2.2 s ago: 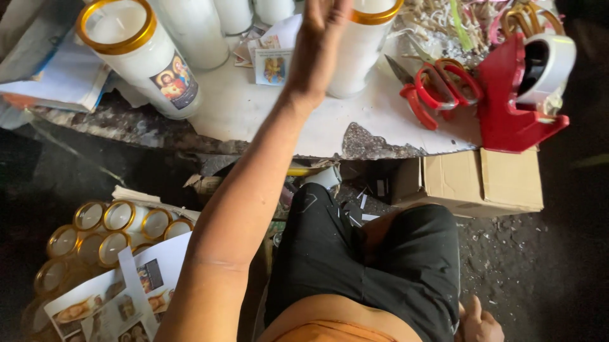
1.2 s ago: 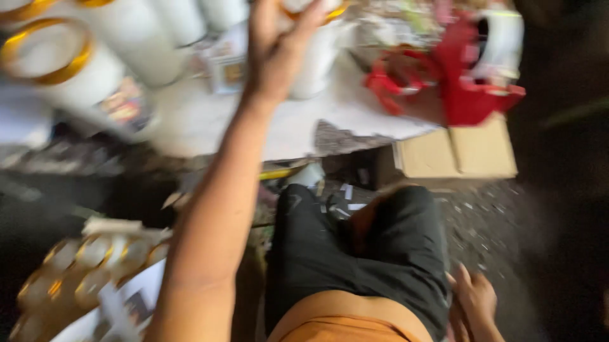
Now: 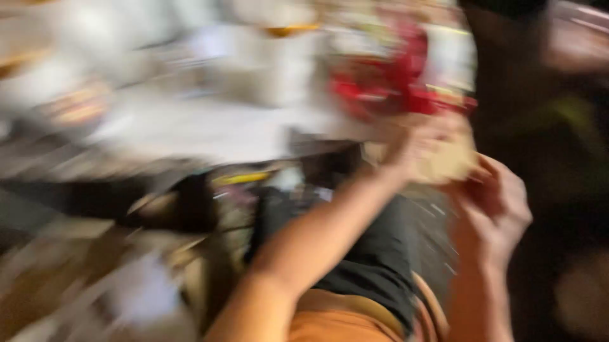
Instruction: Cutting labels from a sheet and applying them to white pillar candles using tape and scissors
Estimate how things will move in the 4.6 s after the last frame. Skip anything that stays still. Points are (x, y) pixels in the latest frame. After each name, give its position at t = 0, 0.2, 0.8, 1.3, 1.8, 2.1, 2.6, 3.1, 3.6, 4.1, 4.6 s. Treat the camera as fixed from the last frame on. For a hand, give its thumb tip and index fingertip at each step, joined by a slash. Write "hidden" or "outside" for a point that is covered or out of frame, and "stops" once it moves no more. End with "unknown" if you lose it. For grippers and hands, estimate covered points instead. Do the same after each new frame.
white gold-rimmed jar candle: (284, 55) (284, 55) (284, 55) (284, 55) (284, 55) (284, 55) (284, 55) (284, 55) (299, 38) (287, 52) (284, 56)
left hand: (449, 123)/(449, 127) (463, 120)/(468, 124) (381, 115)/(386, 111) (260, 46)/(257, 37) (263, 25)/(251, 15) (256, 12)/outside (327, 39)/(320, 11) (321, 44)/(314, 19) (317, 51)/(310, 27) (282, 68)/outside (311, 70)/outside
right hand: (443, 184)/(480, 157) (446, 180)/(479, 157) (421, 154)/(436, 134) (360, 84)/(361, 74) (356, 75)/(357, 64) (353, 84)/(351, 69) (335, 90)/(344, 77) (357, 44)/(374, 47) (332, 17)/outside (335, 20)/outside (322, 20)/outside

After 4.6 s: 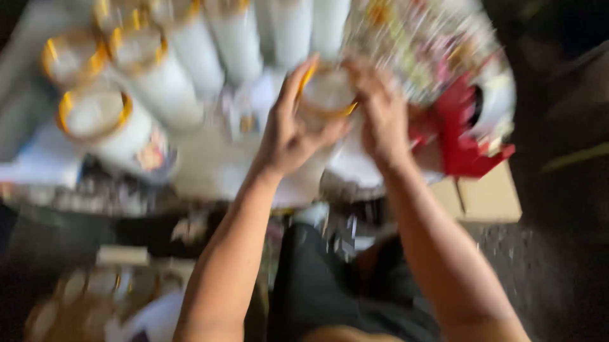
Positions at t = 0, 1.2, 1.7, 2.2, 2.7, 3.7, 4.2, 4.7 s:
white gold-rimmed jar candle: (324, 112) (282, 185) (279, 185) (278, 177) (282, 179) (292, 188) (292, 195) (312, 251)
red-handled scissors: hidden (338, 240) (338, 218) (356, 210) (351, 220) (322, 260) (385, 148) (397, 135)
left hand: (349, 123)/(317, 57) (280, 220)/(226, 186) (286, 223)/(232, 191) (280, 218)/(231, 191) (285, 219)/(235, 193) (297, 226)/(250, 201) (294, 233)/(250, 204) (324, 301)/(258, 237)
right hand: (359, 77)/(348, 57) (334, 223)/(328, 205) (309, 247)/(304, 235) (340, 234)/(337, 214) (345, 226)/(344, 220) (337, 244)/(326, 232) (380, 163)/(378, 144) (373, 202)/(333, 177)

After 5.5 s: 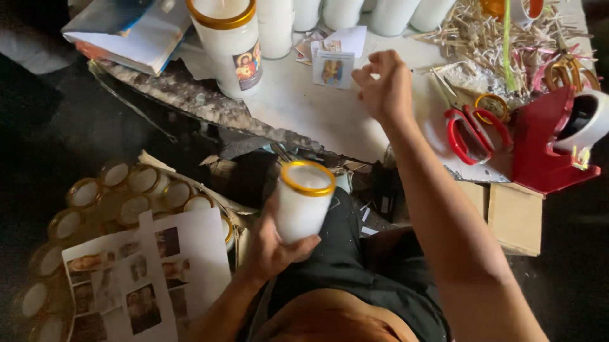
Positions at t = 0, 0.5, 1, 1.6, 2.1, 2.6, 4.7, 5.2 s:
white gold-rimmed jar candle: (304, 201) (336, 237) (343, 228) (348, 231) (347, 228) (350, 230) (347, 230) (344, 230)
small pale blue religious picture label: (333, 70) (362, 81) (359, 156) (355, 232) (347, 230) (347, 232) stops
left hand: (315, 239)/(290, 190) (330, 263)/(328, 218) (339, 235)/(336, 217) (341, 233)/(342, 213) (344, 246)/(344, 219) (340, 244)/(339, 221) (342, 249)/(341, 223) (341, 250)/(342, 228)
right hand: (356, 70)/(370, 62) (376, 78)/(386, 69) unknown

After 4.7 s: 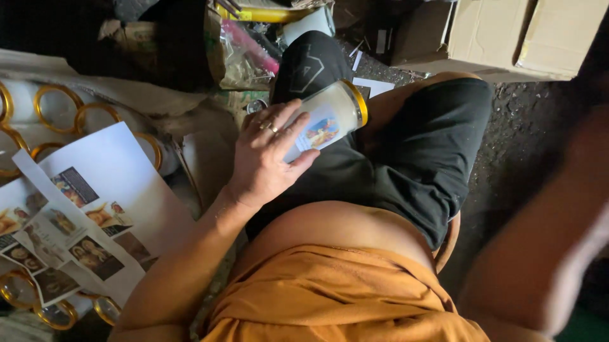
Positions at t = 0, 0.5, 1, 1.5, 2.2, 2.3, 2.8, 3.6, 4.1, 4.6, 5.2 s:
white gold-rimmed jar candle: (322, 122) (317, 122) (319, 119) (318, 119) (315, 108) (314, 107) (309, 115) (316, 118) stops
small pale blue religious picture label: (319, 131) (321, 131) (321, 135) (323, 138) (314, 113) (310, 111) (312, 120) stops
left hand: (318, 148)/(309, 115) (317, 149)/(313, 123) (318, 148)/(316, 121) (318, 148)/(315, 120) (311, 135)/(301, 96) (309, 132)/(297, 93) (312, 139)/(307, 102) (309, 141)/(299, 108) stops

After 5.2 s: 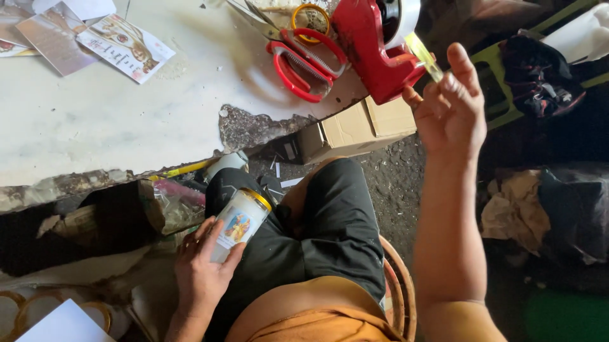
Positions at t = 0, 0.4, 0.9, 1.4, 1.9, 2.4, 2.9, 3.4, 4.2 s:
white gold-rimmed jar candle: (236, 225) (241, 226) (222, 229) (207, 232) (220, 229) (223, 224) (219, 223) (223, 234) (202, 310)
small pale blue religious picture label: (235, 228) (237, 230) (225, 234) (214, 238) (224, 228) (222, 223) (216, 219) (232, 238) (214, 334)
strip of clear tape: (424, 57) (422, 64) (275, 188) (232, 218) (233, 231) (228, 231) (224, 230) hidden hidden
left hand: (240, 244)/(221, 223) (240, 234)/(226, 227) (249, 229)/(238, 208) (231, 217)/(229, 215) (217, 219)/(219, 222) (207, 217)/(211, 217) (203, 216)/(206, 213) (214, 235)/(203, 227) (255, 293)/(232, 233)
right hand: (442, 80)/(449, 49) (405, 84)/(427, 72) (278, 191)/(281, 165) (240, 230)/(235, 207) (252, 244)/(260, 236) (244, 242)/(256, 240) (246, 237)/(259, 228) (255, 202)/(253, 189) (276, 263)/(249, 195)

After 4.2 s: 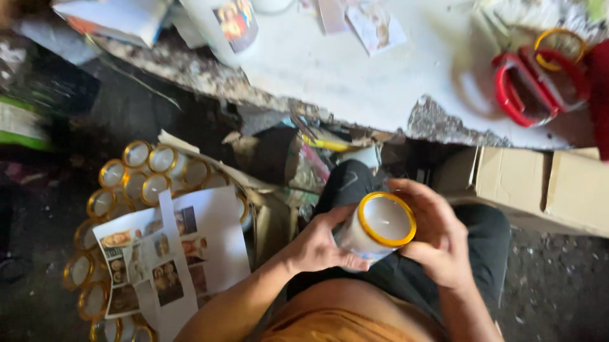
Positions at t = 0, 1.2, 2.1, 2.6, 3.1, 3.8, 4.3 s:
white gold-rimmed jar candle: (375, 232) (260, 34) stops
white gold-rimmed jar candle: hidden outside outside outside (422, 34) (375, 111) (370, 112)
red-handled scissors: (528, 76) (528, 76) (528, 76) (528, 76) (528, 76) (511, 84) (411, 193)
small pale blue religious picture label: (366, 256) (279, 59) stops
left hand: (368, 266)/(371, 209) (380, 78)/(371, 40) outside outside (388, 56)/outside (351, 154)/(309, 84) (358, 162)/(303, 106)
right hand: (405, 252)/(406, 186) (370, 218)/(368, 205) (372, 215)/(367, 205) (372, 218)/(369, 208) (430, 199)/(431, 183) (524, 92)/(536, 56) (419, 202)/(429, 167)

